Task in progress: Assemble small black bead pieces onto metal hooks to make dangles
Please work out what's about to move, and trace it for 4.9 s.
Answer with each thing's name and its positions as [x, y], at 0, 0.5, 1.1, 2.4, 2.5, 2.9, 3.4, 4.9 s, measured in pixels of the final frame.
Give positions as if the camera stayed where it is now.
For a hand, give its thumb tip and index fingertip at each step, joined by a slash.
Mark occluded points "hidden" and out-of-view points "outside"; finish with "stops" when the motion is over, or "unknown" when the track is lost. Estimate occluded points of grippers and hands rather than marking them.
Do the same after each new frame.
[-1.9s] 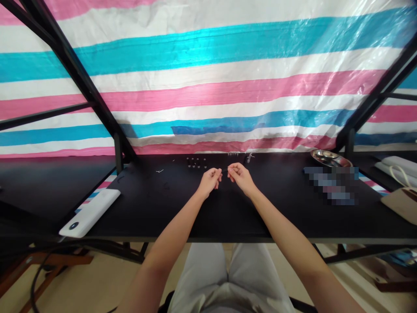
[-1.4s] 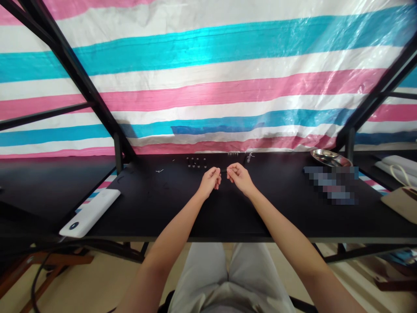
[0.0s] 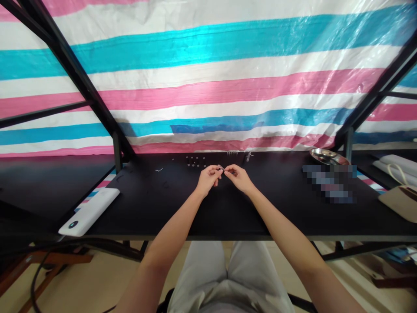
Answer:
black bead piece with metal ends: [222, 170] [223, 176] [248, 159] stops
left hand: [223, 171]/[221, 170] [224, 172]/[224, 174] [225, 182]/[226, 171] unknown
right hand: [225, 172]/[225, 172] [222, 182]/[224, 183] [245, 162]/[247, 163] [246, 164]/[248, 164] [246, 164]/[248, 164] [246, 163]/[248, 164] [245, 163]/[248, 164] [237, 177]/[238, 176]

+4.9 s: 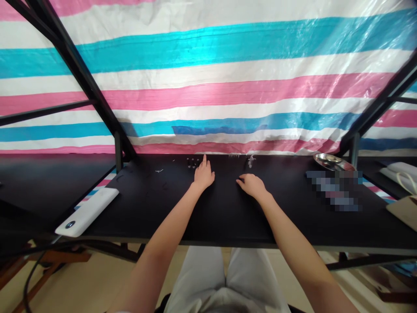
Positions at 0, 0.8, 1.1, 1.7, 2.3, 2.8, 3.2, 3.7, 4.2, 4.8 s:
black bead piece with metal ends: [205, 162] [222, 177] [226, 176] [227, 173] [227, 171] [225, 174] [227, 178] [241, 167] [248, 163] [250, 165]
left hand: [215, 172]/[211, 161] [217, 177]/[220, 168] [221, 177]/[225, 168] [216, 173]/[219, 165] [226, 180]/[227, 173] [225, 179]/[220, 166] [226, 179]/[223, 166] [225, 181]/[226, 166] [224, 184]/[229, 173] [225, 184]/[230, 174]
right hand: [238, 180]/[239, 179] [229, 180]/[227, 175] [228, 179]/[226, 177] [232, 176]/[231, 177] [228, 176]/[229, 181] [226, 180]/[228, 181] [226, 182]/[228, 183] [235, 173]/[238, 176] [246, 167]/[247, 170] [248, 169]/[248, 170]

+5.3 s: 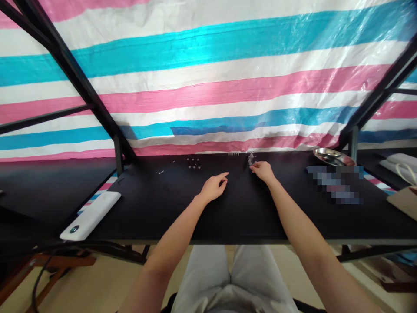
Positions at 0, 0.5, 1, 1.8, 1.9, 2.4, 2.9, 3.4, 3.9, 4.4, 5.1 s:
black bead piece with metal ends: [199, 163] [199, 163] [199, 163] [199, 161] [199, 161] [225, 172] [227, 174] [228, 173] [228, 173] [229, 177] [249, 166]
left hand: [226, 182]/[230, 173] [226, 182]/[230, 174] [217, 175]/[219, 168] [202, 166]/[199, 157] [202, 165]/[201, 162] [223, 172]/[223, 170] [226, 175]/[226, 172] [224, 173]/[223, 170] [228, 178]/[228, 175] [229, 179]/[229, 176] [226, 182]/[229, 178]
right hand: [251, 167]/[251, 169] [248, 167]/[251, 167] [248, 175]/[253, 173] [235, 178]/[231, 178] [236, 178]/[231, 178] [232, 173]/[231, 168] [233, 173]/[234, 174] [236, 171]/[236, 172] [237, 171]/[236, 172] [228, 184]/[228, 184] [246, 169]/[246, 170]

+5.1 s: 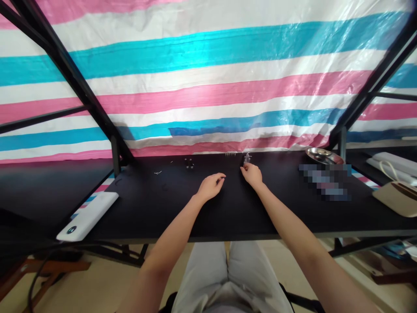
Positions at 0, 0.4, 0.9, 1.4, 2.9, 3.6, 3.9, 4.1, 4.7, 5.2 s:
black bead piece with metal ends: [192, 163] [192, 163] [192, 163] [192, 163] [202, 166] [221, 173] stops
left hand: [223, 181]/[226, 177] [224, 181]/[227, 178] [224, 181]/[227, 179] [224, 182]/[227, 180] [203, 164]/[202, 163] [222, 176]/[219, 172] stops
right hand: [242, 168]/[242, 170] [241, 168]/[242, 169] [246, 170]/[247, 170] [246, 169]/[248, 170] [237, 177]/[238, 179] [227, 173]/[226, 171] stops

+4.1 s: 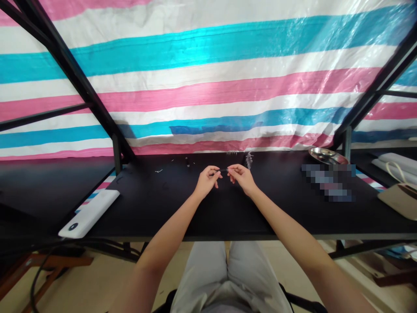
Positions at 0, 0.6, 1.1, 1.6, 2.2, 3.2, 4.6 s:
black bead piece with metal ends: [223, 170] [223, 170] [223, 170] [223, 169] [223, 169] [229, 167] [233, 173]
left hand: [221, 173]/[219, 170] [221, 173]/[218, 171] [220, 173]/[219, 171] [220, 172]/[218, 170] [219, 171]/[217, 170] [220, 173]/[218, 172] [226, 181]/[225, 178]
right hand: [229, 170]/[229, 169] [230, 170]/[229, 170] [230, 170]/[229, 170] [230, 170]/[229, 169] [230, 170]/[230, 168] [237, 165]/[235, 165] [232, 174]/[232, 174]

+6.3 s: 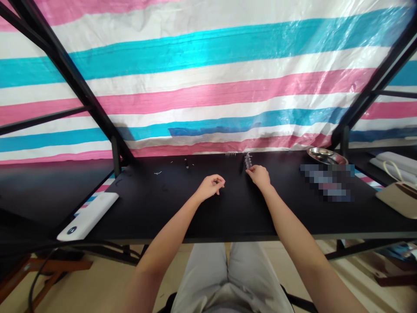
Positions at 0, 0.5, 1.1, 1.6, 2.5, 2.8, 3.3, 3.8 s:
black bead piece with metal ends: [186, 163] [186, 163] [184, 162] [190, 164] [220, 176] [222, 174] stops
left hand: [225, 182]/[224, 184] [224, 182]/[223, 184] [188, 161]/[183, 157] [193, 166]/[193, 165] [222, 177]/[220, 174] [221, 175]/[218, 174] stops
right hand: [247, 171]/[249, 172] [247, 175]/[250, 175] [236, 175]/[237, 178] [235, 176]/[236, 179] [227, 175]/[228, 176] [229, 172]/[229, 172] stops

